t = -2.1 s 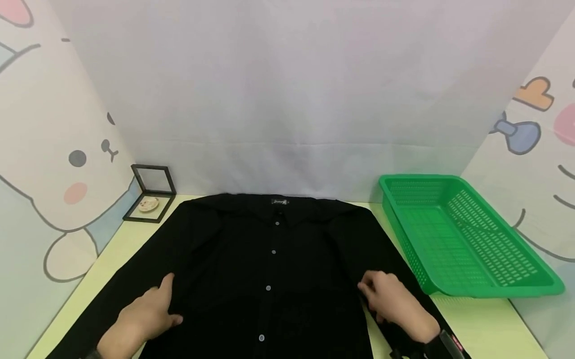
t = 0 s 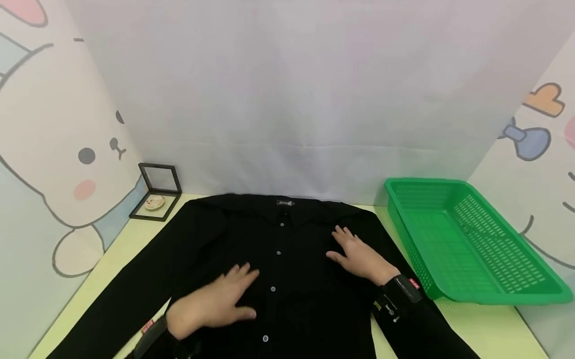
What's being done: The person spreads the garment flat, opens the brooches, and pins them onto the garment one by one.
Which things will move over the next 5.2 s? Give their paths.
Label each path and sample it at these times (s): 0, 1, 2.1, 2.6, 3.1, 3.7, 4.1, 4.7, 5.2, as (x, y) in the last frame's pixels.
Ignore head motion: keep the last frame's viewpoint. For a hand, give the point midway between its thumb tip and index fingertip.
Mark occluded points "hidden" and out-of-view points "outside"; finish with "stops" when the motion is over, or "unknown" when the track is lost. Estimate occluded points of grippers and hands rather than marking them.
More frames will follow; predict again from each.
left hand: (257, 279) (234, 214) (230, 214) (232, 222) (239, 230) (249, 258) (247, 283) (238, 282) (246, 325)
right hand: (334, 245) (341, 223) (343, 219) (339, 222) (329, 230) (324, 272) (333, 299) (331, 313) (334, 336)

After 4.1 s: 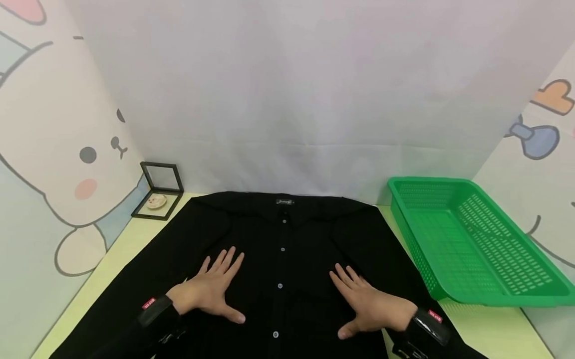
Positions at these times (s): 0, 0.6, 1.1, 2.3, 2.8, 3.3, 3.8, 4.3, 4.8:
left hand: (249, 283) (240, 282) (248, 325) (246, 274) (252, 222) (256, 210) (265, 204) (264, 215) (258, 188)
right hand: (335, 299) (333, 314) (336, 336) (335, 296) (317, 230) (322, 214) (318, 206) (320, 215) (324, 194)

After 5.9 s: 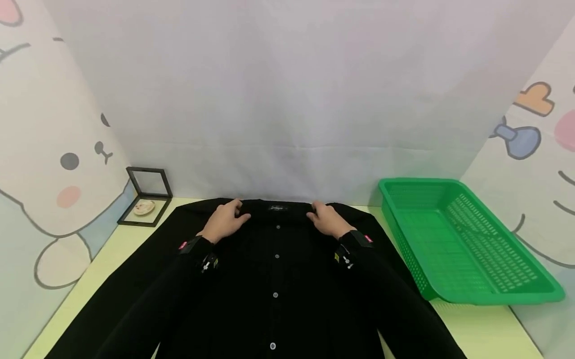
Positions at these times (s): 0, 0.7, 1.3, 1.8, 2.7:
left hand: (251, 210) (271, 222) (268, 225) (210, 216) (232, 255)
right hand: (314, 214) (297, 221) (297, 231) (342, 228) (334, 255)

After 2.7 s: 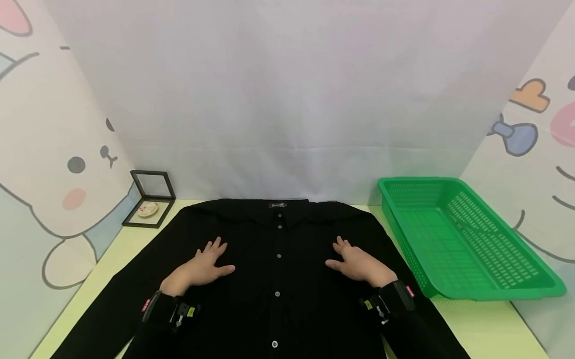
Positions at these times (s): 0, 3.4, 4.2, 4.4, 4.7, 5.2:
left hand: (234, 255) (151, 306) (227, 208) (225, 210) (212, 210) (205, 216)
right hand: (334, 253) (406, 323) (339, 229) (339, 217) (347, 219) (357, 224)

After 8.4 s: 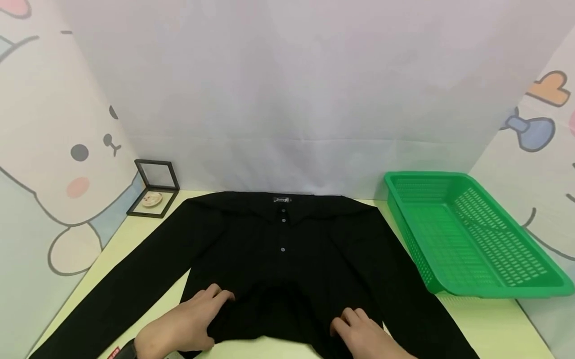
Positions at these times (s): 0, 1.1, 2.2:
left hand: (227, 321) (207, 286) (185, 321)
right hand: (333, 345) (373, 314) (382, 321)

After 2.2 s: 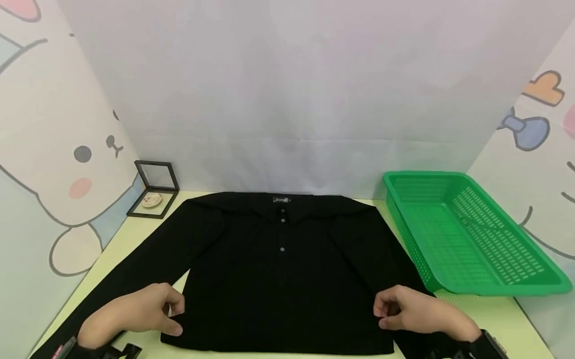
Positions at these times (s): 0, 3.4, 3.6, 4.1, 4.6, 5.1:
left hand: (185, 320) (211, 338) (241, 290) (244, 244) (244, 226) (247, 220)
right hand: (381, 319) (356, 356) (326, 299) (330, 247) (331, 229) (331, 223)

